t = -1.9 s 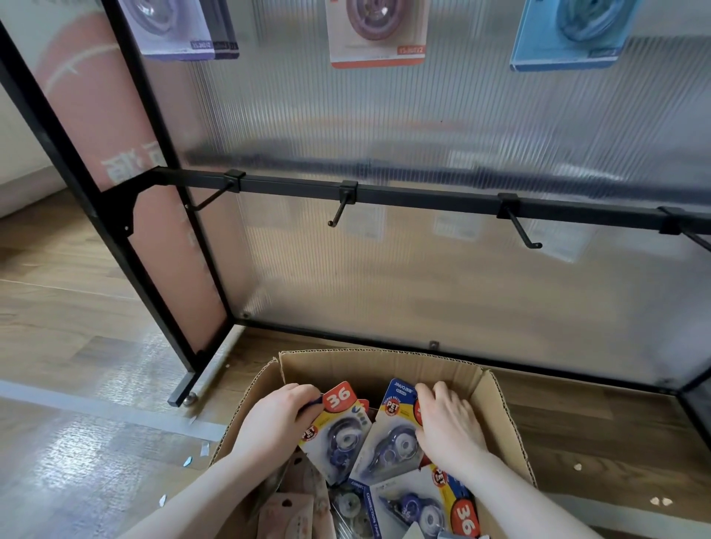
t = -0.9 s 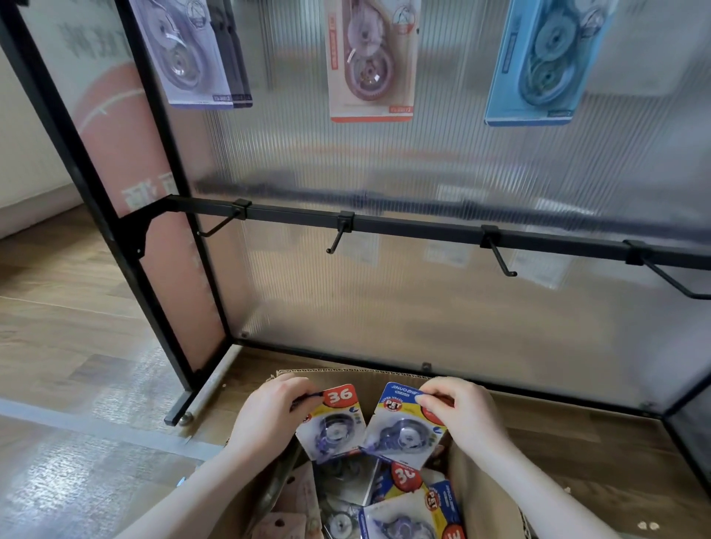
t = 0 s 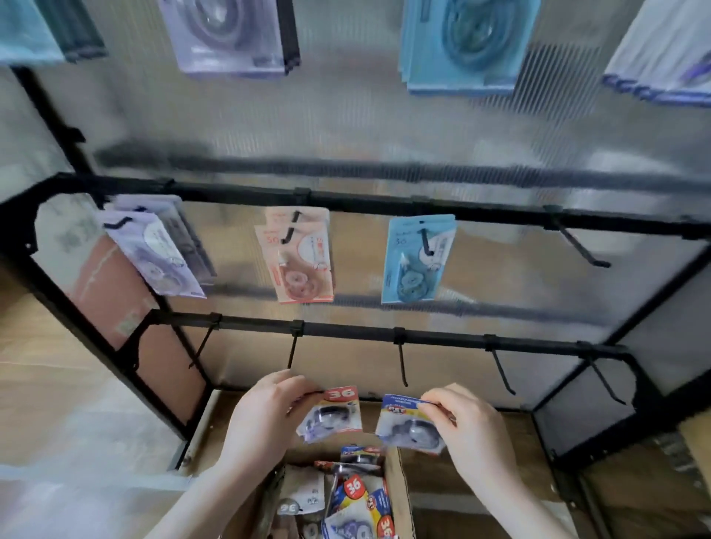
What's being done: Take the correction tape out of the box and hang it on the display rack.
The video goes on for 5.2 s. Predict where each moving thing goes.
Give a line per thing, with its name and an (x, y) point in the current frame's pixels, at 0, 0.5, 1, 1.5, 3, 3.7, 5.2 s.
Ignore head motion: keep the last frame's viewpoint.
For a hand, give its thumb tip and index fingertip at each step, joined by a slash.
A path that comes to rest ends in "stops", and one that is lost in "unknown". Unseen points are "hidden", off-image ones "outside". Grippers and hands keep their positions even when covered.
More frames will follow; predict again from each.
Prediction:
blue and red 36 correction tape pack: (331, 413) (390, 340) (570, 331) (567, 327) (587, 313) (611, 291) (582, 268)
blue and red 36 correction tape pack: (411, 423) (546, 370) (687, 319) (593, 287) (552, 248) (554, 238) (554, 238)
left hand: (319, 394)/(317, 396) (384, 311)/(386, 305) (605, 275)/(571, 291) (593, 276)/(564, 292) (607, 254)/(585, 258) (650, 244)/(628, 250) (575, 241)/(556, 224)
right hand: (416, 415)/(420, 413) (588, 342)/(591, 338) outside (633, 245)/(625, 244) (617, 223)/(606, 203) outside/(699, 217) (702, 258)/(691, 244)

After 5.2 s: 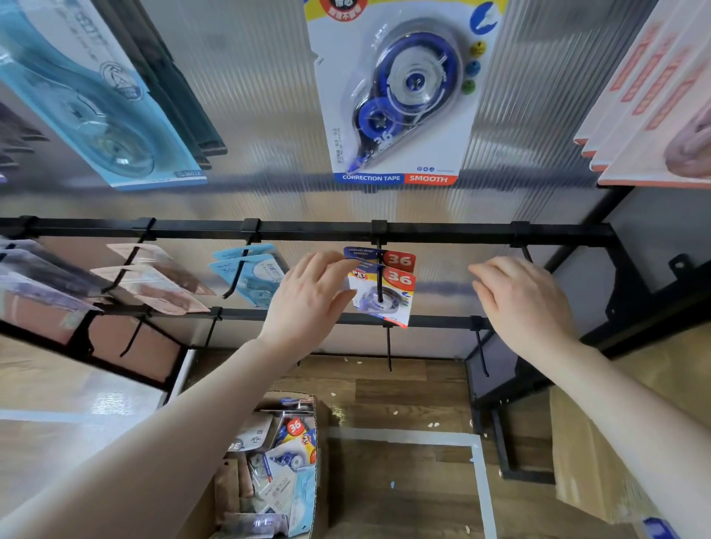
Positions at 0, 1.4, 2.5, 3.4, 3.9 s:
blue and red 36 correction tape pack: (383, 296) (386, 279) stops
blue and red 36 correction tape pack: hidden (170, 462) (247, 438) (233, 450) (226, 460)
left hand: (349, 286)/(349, 263) (147, 471)/(151, 436) (249, 449)/(252, 448) (219, 450)/(224, 447) (216, 460)/(219, 455)
right hand: (483, 285)/(478, 271) (278, 446)/(285, 411) (289, 425)/(285, 407) (262, 414)/(255, 404) (269, 418)/(255, 406)

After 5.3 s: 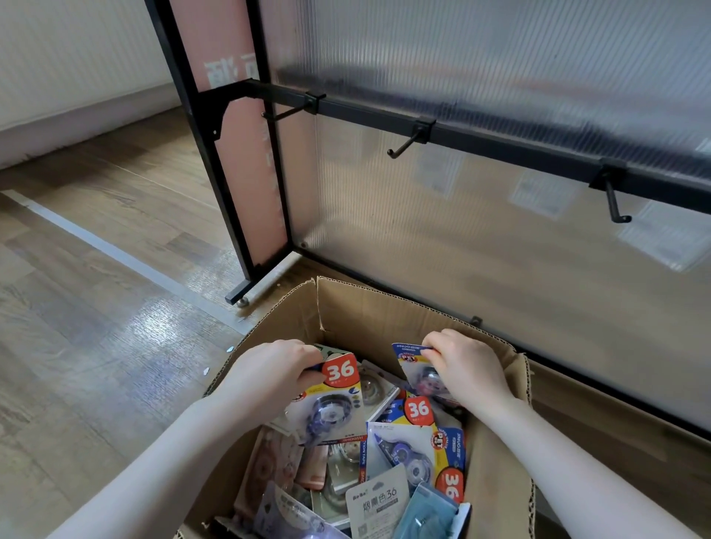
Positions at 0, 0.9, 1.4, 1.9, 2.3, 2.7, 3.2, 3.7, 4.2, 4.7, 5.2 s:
blue and red 36 correction tape pack: (328, 402) (457, 270) hidden hidden hidden hidden hidden hidden hidden hidden hidden
blue and red 36 correction tape pack: (425, 373) (586, 322) hidden hidden hidden hidden hidden hidden hidden hidden hidden
left hand: (333, 361)/(320, 363) (472, 206)/(434, 239) unknown
right hand: (421, 341)/(424, 343) (658, 272)/(634, 295) unknown

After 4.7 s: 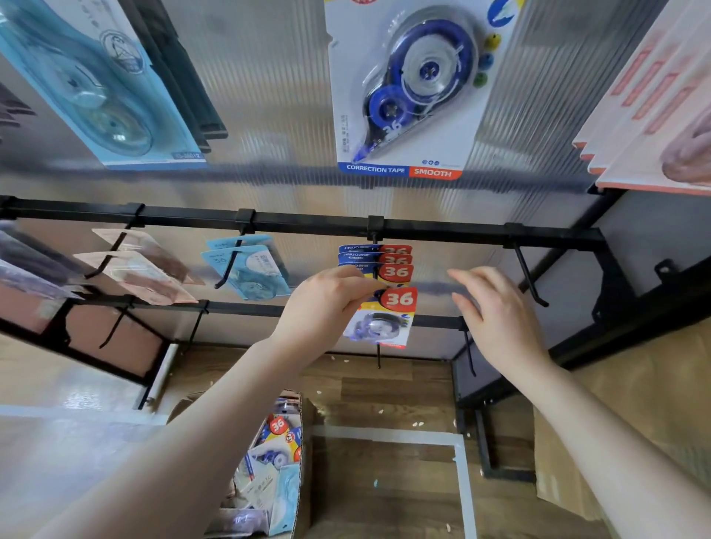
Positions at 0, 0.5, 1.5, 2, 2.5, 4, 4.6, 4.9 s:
blue and red 36 correction tape pack: (382, 317) (381, 299) (368, 301) stops
green panda correction tape pack: (196, 469) (196, 469) (196, 469) (196, 469) (196, 469) (187, 488) stops
left hand: (371, 290)/(380, 285) (361, 293)/(371, 272) (210, 424)/(202, 383) (198, 450)/(187, 429) (210, 448)/(208, 422) (209, 441)/(207, 439) (208, 441)/(206, 442) (204, 447)/(207, 439)
right hand: (458, 296)/(454, 272) (452, 305)/(449, 281) (330, 389)/(339, 358) (271, 405)/(271, 384) (260, 414)/(259, 398) (271, 439)/(267, 426) (273, 436)/(277, 433) (289, 449)/(278, 433)

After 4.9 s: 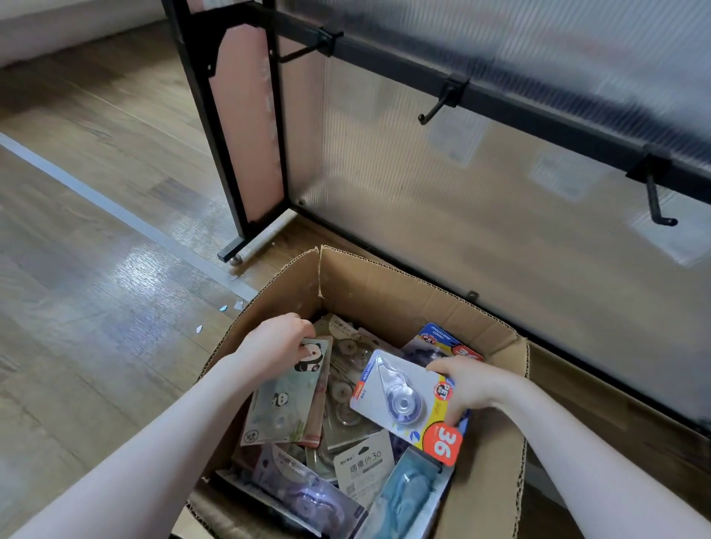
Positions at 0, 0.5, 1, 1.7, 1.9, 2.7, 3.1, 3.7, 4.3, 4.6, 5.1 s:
green panda correction tape pack: (284, 392) (290, 389) (301, 362) hidden hidden hidden hidden hidden hidden hidden hidden
blue and red 36 correction tape pack: (408, 405) (400, 359) (434, 331) outside hidden hidden hidden hidden hidden hidden hidden
left hand: (309, 342)/(313, 333) (320, 336)/(315, 332) (313, 319)/(312, 318) unknown
right hand: (446, 424)/(426, 387) (422, 363)/(421, 341) (458, 307)/(456, 318) unknown

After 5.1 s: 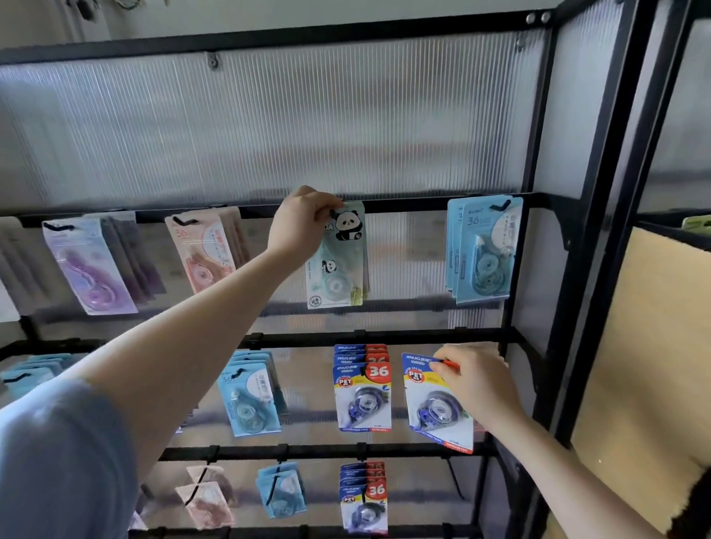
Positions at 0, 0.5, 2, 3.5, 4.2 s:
blue and red 36 correction tape pack: (438, 402) (450, 439) (458, 514) (439, 493) (427, 510)
left hand: (316, 208)/(337, 200) (324, 311)/(322, 288) outside/(364, 521) outside outside
right hand: (434, 359)/(434, 365) (447, 396)/(451, 406) (461, 494)/(461, 495) (437, 470)/(436, 466) outside

